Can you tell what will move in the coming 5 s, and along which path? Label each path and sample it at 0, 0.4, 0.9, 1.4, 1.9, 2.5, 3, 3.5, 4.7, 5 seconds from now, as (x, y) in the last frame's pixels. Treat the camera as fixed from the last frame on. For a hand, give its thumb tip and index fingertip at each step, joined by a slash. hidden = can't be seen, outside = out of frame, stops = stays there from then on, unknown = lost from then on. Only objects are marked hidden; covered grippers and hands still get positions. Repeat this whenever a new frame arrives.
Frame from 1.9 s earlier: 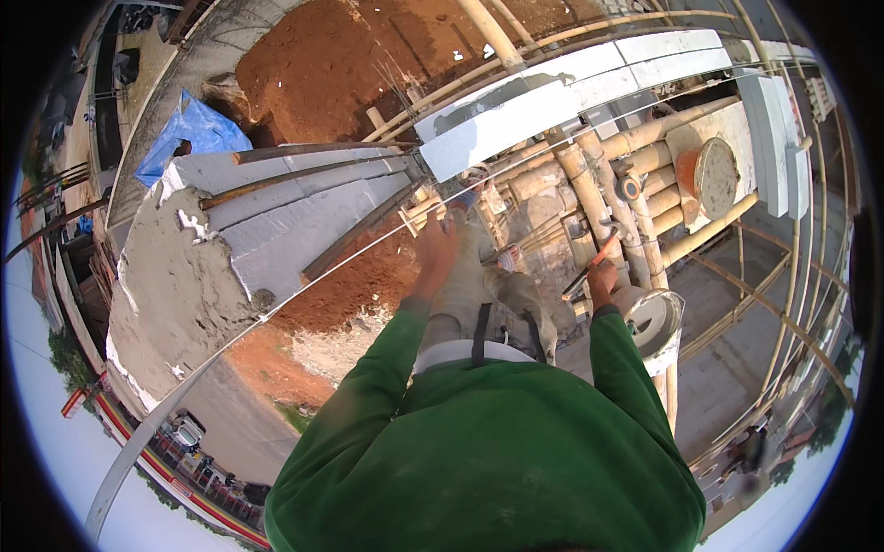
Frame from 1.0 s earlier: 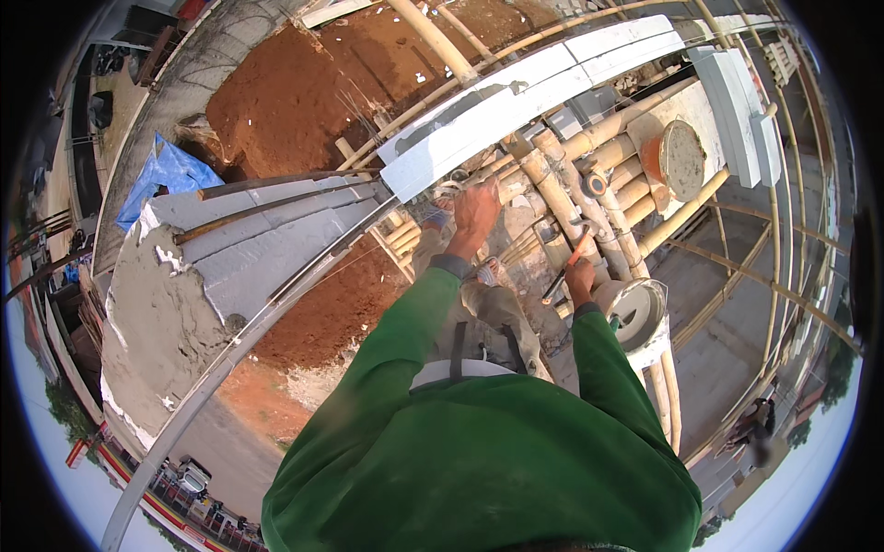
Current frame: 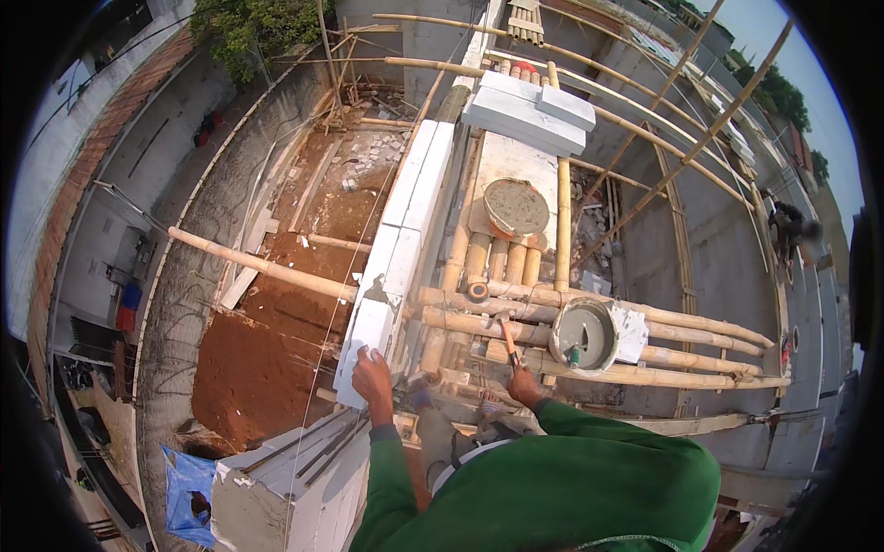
left hand: (375, 353)/(363, 350) (381, 320)/(366, 310) (399, 297)/(389, 285) (422, 341)/(411, 335) (432, 387)/(421, 381) (431, 414)/(426, 410) (406, 419)/(409, 414) (376, 402)/(379, 398) (395, 396)/(371, 408) (390, 389)/(370, 400)
right hand: (511, 382)/(518, 373) (525, 399)/(531, 395) (532, 410)/(537, 410) (535, 373)/(541, 372) (527, 366)/(532, 365) (532, 366)/(537, 366) (535, 374)/(540, 373) (556, 387)/(562, 386) (408, 326)/(383, 304) (403, 324)/(380, 304)

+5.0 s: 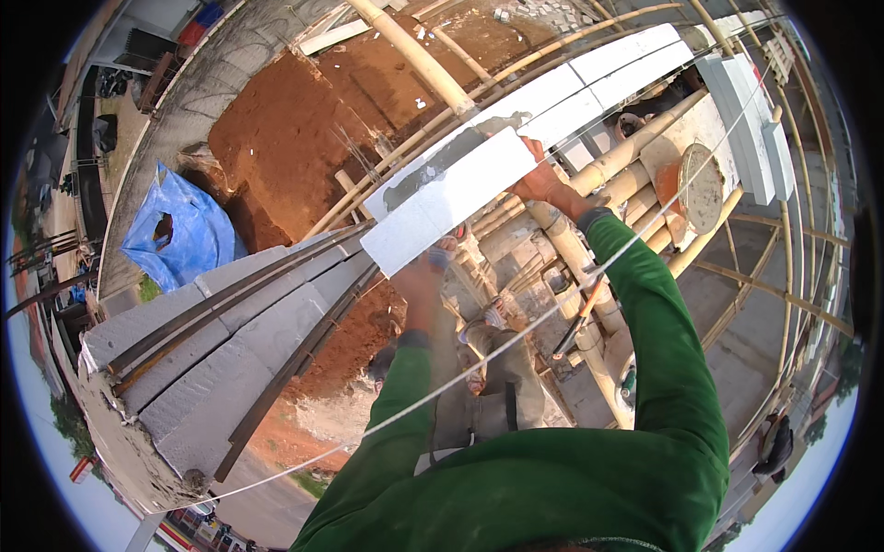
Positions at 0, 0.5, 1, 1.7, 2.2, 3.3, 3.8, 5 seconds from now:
white lightweight concrete block: (447, 201) (447, 202) (448, 201) (448, 201) (452, 202) (494, 198) (472, 193) (465, 185)
hammer with orange and black handle: (583, 315) (583, 315) (583, 315) (583, 315) (583, 315) (589, 291) (574, 286) (479, 227)
left hand: (431, 246)/(397, 241) (433, 245)/(393, 245) (431, 245)/(390, 238) (429, 243)/(393, 231) (432, 242)/(398, 230) (434, 201)/(419, 182) stops
right hand: (501, 185)/(496, 143) (503, 190)/(500, 154) (498, 192)/(495, 148) (495, 193)/(491, 152) (495, 190)/(494, 154) (575, 302)/(586, 304) (562, 286)/(562, 296) (476, 236)/(482, 230)

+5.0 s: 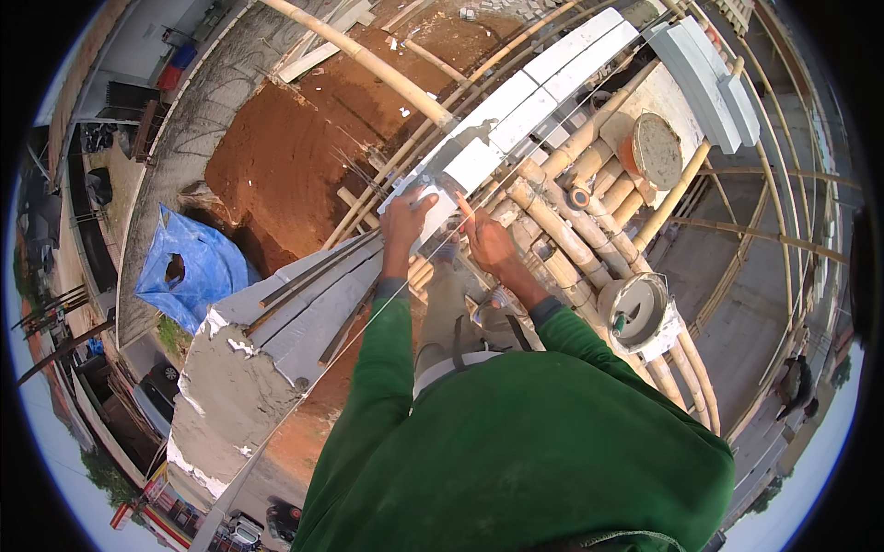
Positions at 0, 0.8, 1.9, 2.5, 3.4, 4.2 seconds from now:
hammer with orange and black handle: (467, 214) (450, 261) (496, 227) (560, 258) (530, 158) (570, 269)
left hand: (434, 199)/(418, 190) (432, 198)/(418, 187) (444, 202)/(430, 193) (437, 204)/(425, 195) (438, 204)/(411, 200) (451, 204)/(424, 207)
right hand: (467, 221)/(471, 217) (459, 249)/(450, 260) (478, 229)/(492, 233) (554, 244)/(559, 254) (502, 148)/(509, 144) (425, 181)/(426, 173)

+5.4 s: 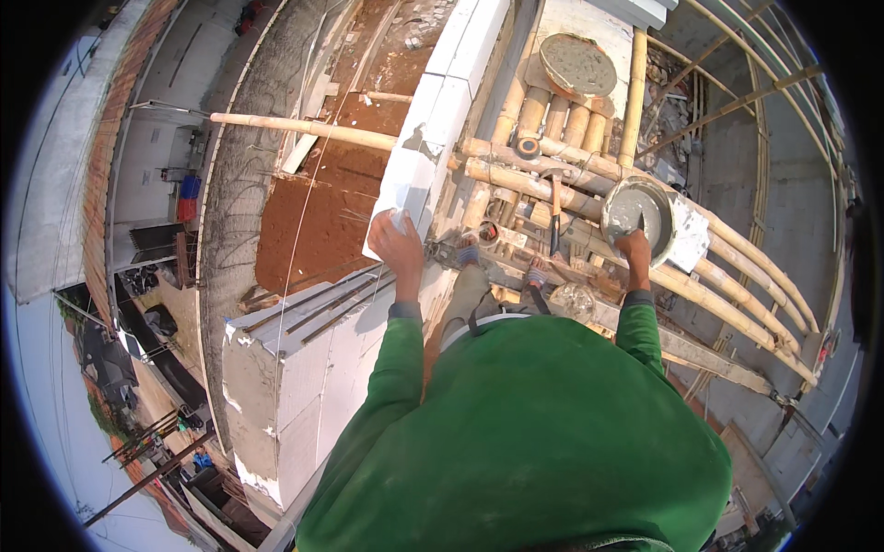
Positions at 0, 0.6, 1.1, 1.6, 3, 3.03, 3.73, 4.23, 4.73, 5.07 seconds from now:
round trowel with green handle: (641, 225) (648, 229) (647, 231) (649, 228) (643, 226) (644, 227) (647, 235) (643, 238) (643, 239) (627, 251)
left hand: (408, 217)/(393, 215) (407, 272)/(387, 266) (428, 262)/(400, 253) (400, 253)/(379, 253) (401, 257)/(389, 254) (402, 257)/(389, 254) (381, 223)/(364, 214) (409, 184)/(392, 164) (425, 173)/(417, 147) (407, 205)/(372, 170)
right hand: (623, 240)/(633, 235) (644, 248)/(647, 249) (639, 252)/(644, 254) (645, 246)/(648, 249) (642, 247)/(650, 244) (641, 247)/(649, 244) (640, 252)/(644, 257) stops

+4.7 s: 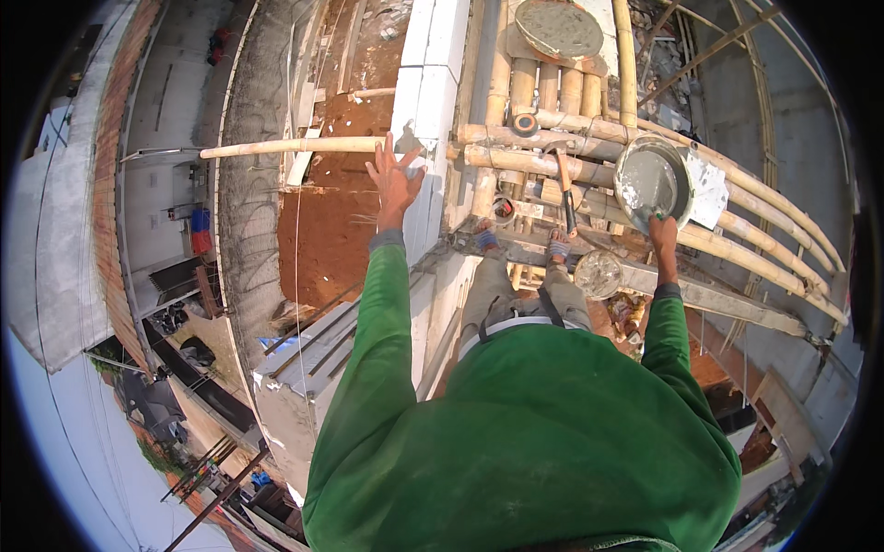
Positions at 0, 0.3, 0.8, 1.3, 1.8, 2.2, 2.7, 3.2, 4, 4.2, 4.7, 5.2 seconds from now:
white lightweight concrete block: (410, 207) (399, 195) (360, 186) (478, 296) (457, 353) (476, 361) stops
round trowel with green handle: (660, 201) (645, 217) (668, 210) (643, 176) (450, 203) (426, 223) (429, 239) (437, 162) (455, 220) (440, 186) (380, 206) (347, 170)
left hand: (422, 172)/(409, 147) (411, 209)/(367, 180) (388, 229)/(319, 215) (487, 329)/(464, 287) (471, 361)/(429, 351) (489, 377)/(449, 373) (495, 376)/(457, 377) (492, 373)/(456, 373) (488, 370)/(451, 372) stops
right hand: (652, 215)/(657, 224) (657, 214)/(662, 223) (660, 230)/(656, 238) (638, 209)/(639, 218) (482, 208)/(481, 195) (458, 217)/(450, 204) (457, 247)/(461, 234) (461, 183)/(473, 183) (479, 232)/(495, 227) (463, 189)/(481, 182) (414, 217)/(416, 203) (380, 201)/(386, 187)

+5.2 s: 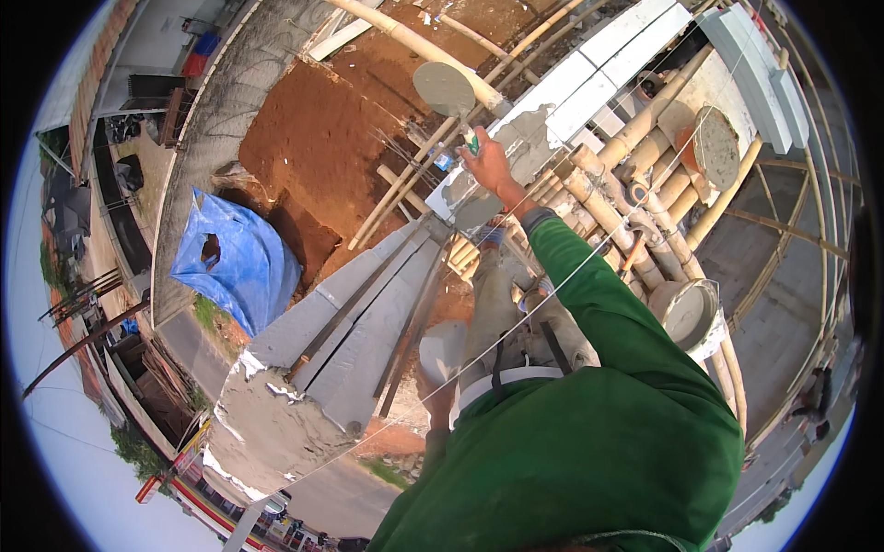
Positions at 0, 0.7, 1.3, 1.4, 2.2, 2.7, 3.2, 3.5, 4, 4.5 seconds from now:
white lightweight concrete block: (442, 355) (438, 348) (436, 350) (437, 351) (436, 340) (439, 336) (433, 340) (435, 340) (484, 303) (510, 259)
round trowel with green handle: (447, 95) (491, 156) (537, 116) (527, 125) (454, 203) (549, 234) (520, 186) (492, 200) (620, 185) (589, 223)
left hand: (457, 374)/(418, 362) (454, 369)/(417, 357) (453, 372)/(417, 361) (453, 372)/(418, 362) (453, 363)/(415, 347) (451, 360)/(415, 338) (444, 369)/(411, 346) (444, 369)/(411, 344) (491, 323)/(475, 277) (515, 278)/(490, 228)
right hand: (460, 153)/(473, 142) (512, 191)/(521, 187) (527, 149)/(538, 151) (521, 159)/(532, 161) (469, 235)/(474, 228) (554, 272)/(551, 278) (510, 225)/(517, 220) (503, 225)/(511, 223) (614, 220)/(609, 233) (593, 256)/(595, 262)

